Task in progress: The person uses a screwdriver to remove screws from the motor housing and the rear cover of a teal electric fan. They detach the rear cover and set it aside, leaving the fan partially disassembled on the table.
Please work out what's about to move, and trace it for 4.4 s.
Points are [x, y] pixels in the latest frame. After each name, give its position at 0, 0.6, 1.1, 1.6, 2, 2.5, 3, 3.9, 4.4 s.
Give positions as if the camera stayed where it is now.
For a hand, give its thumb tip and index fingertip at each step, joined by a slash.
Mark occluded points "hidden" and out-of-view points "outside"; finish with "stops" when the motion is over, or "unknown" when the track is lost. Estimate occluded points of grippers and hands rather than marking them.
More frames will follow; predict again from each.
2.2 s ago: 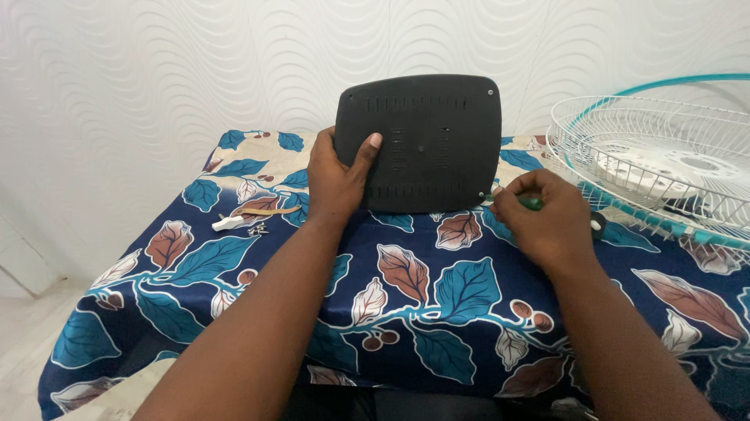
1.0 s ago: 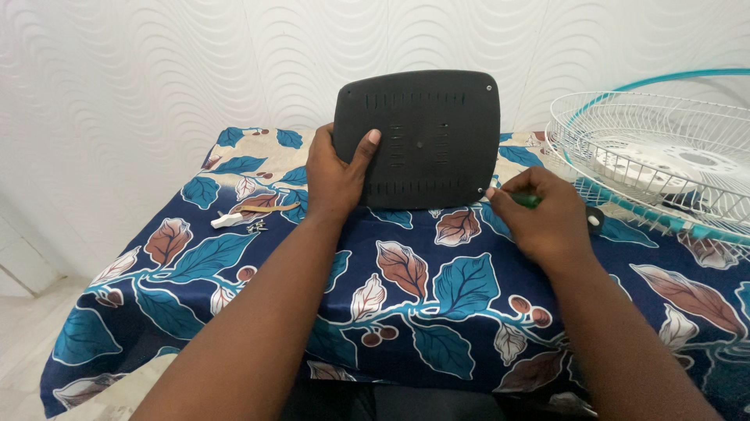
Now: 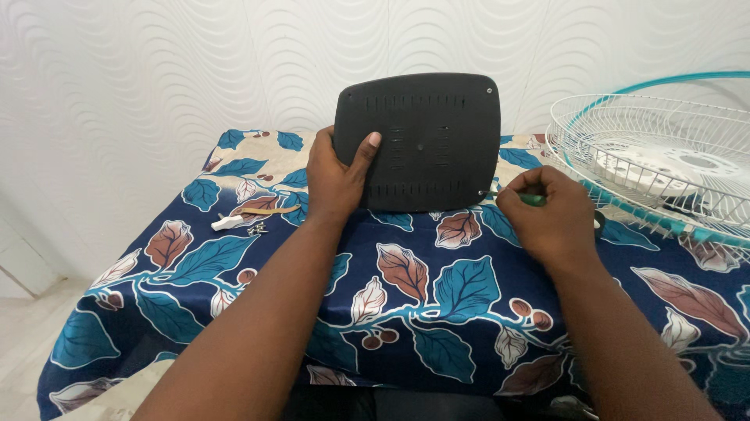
right hand: [504, 197]/[515, 194] [501, 212]/[500, 198] [501, 179]/[503, 194] [500, 191]/[511, 189] [495, 211]/[497, 201] [497, 176]/[511, 195] [491, 194]/[495, 194] [501, 189]/[515, 211] [505, 193]/[508, 194]

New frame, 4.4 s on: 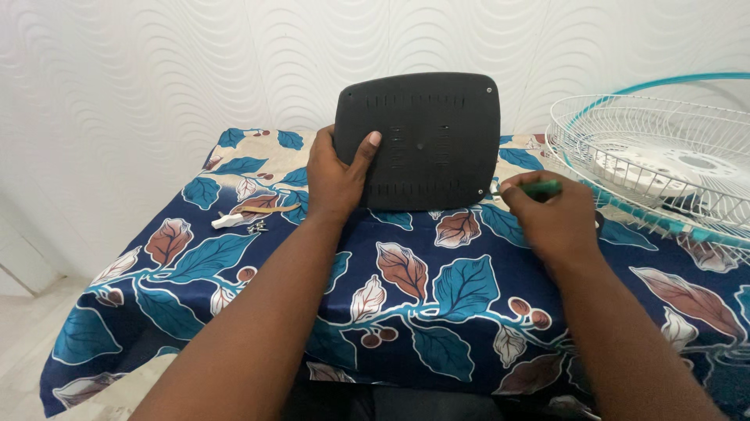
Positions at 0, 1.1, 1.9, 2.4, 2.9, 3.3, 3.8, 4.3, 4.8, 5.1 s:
fan base with black vented cover: [417, 143] [415, 141] [410, 140] [407, 140] [407, 138] [407, 138] [398, 139] stops
green screwdriver: [526, 189] [530, 176] [510, 156] [502, 159] [510, 161] [504, 165] [491, 169] stops
small silver screw: [480, 192] [479, 190] [474, 191] [470, 191] [470, 191] [461, 193] hidden hidden hidden [438, 212]
left hand: [378, 133]/[347, 131] [373, 132]/[348, 127] [366, 130]/[345, 124] [361, 130]/[337, 127] [406, 155]/[396, 145] [454, 199]/[455, 196] [457, 202]/[444, 191] [454, 199]/[439, 186] [441, 202]/[433, 191] [440, 218]/[429, 212]
right hand: [505, 193]/[508, 194] [508, 174]/[517, 176] [501, 152]/[497, 164] [493, 153]/[488, 168] [505, 156]/[496, 165] [502, 163]/[490, 172] [483, 162]/[473, 177] [485, 165]/[478, 170] [485, 166]/[480, 177] [482, 170]/[479, 178]

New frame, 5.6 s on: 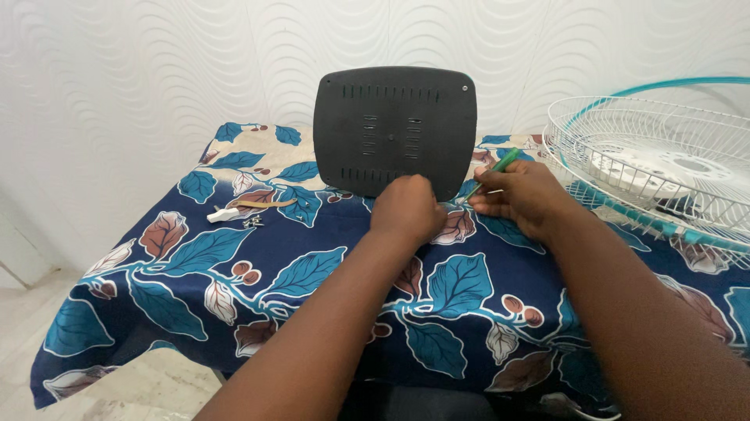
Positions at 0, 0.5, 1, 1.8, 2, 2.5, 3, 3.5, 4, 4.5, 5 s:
fan base with black vented cover: [395, 134] [395, 134] [395, 134] [395, 134] [409, 131] [416, 135] stops
green screwdriver: [495, 172] [492, 173] [491, 173] [512, 152] [535, 143] [547, 138] [547, 95] [536, 97] [531, 90] [541, 98] [540, 101]
small silver screw: [465, 88] [465, 88] [465, 88] [465, 88] [465, 88] [465, 88] [493, 95] stops
left hand: [433, 208]/[425, 205] [304, 206]/[299, 210] [314, 210]/[310, 194] [349, 130]/[308, 146] [366, 119]/[334, 128] [375, 129]/[353, 135] stops
right hand: [479, 173]/[478, 184] [477, 174]/[478, 183] [476, 174]/[476, 184] [494, 147]/[494, 162] [519, 135]/[517, 140] [541, 131]/[544, 129] [537, 89]/[539, 91] [523, 95]/[526, 91] [513, 86]/[519, 93] [521, 89]/[539, 113] [527, 92]/[544, 107]

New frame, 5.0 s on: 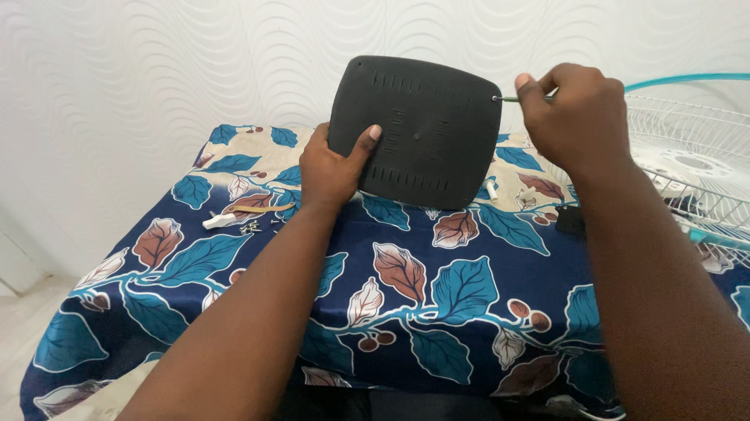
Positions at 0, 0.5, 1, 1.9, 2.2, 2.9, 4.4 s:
fan base with black vented cover: [415, 133] [417, 134] [417, 136] [398, 138] [390, 139] stops
green screwdriver: [539, 99] [535, 102] [524, 98] [508, 119] [506, 129] stops
small silver screw: [495, 98] [495, 97] [493, 94] [467, 88] [467, 88] [467, 91] hidden
left hand: [378, 129]/[350, 133] [340, 118]/[356, 135] [335, 122]/[353, 132] [316, 130]/[321, 133] [344, 117]/[323, 97] [469, 100]/[462, 91] [477, 92]/[454, 94]
right hand: [526, 90]/[543, 105] [513, 96]/[529, 93] [520, 104]/[515, 92] [499, 116]/[493, 138] [472, 132]/[491, 138] [474, 137]/[491, 138] [478, 138]/[493, 138]

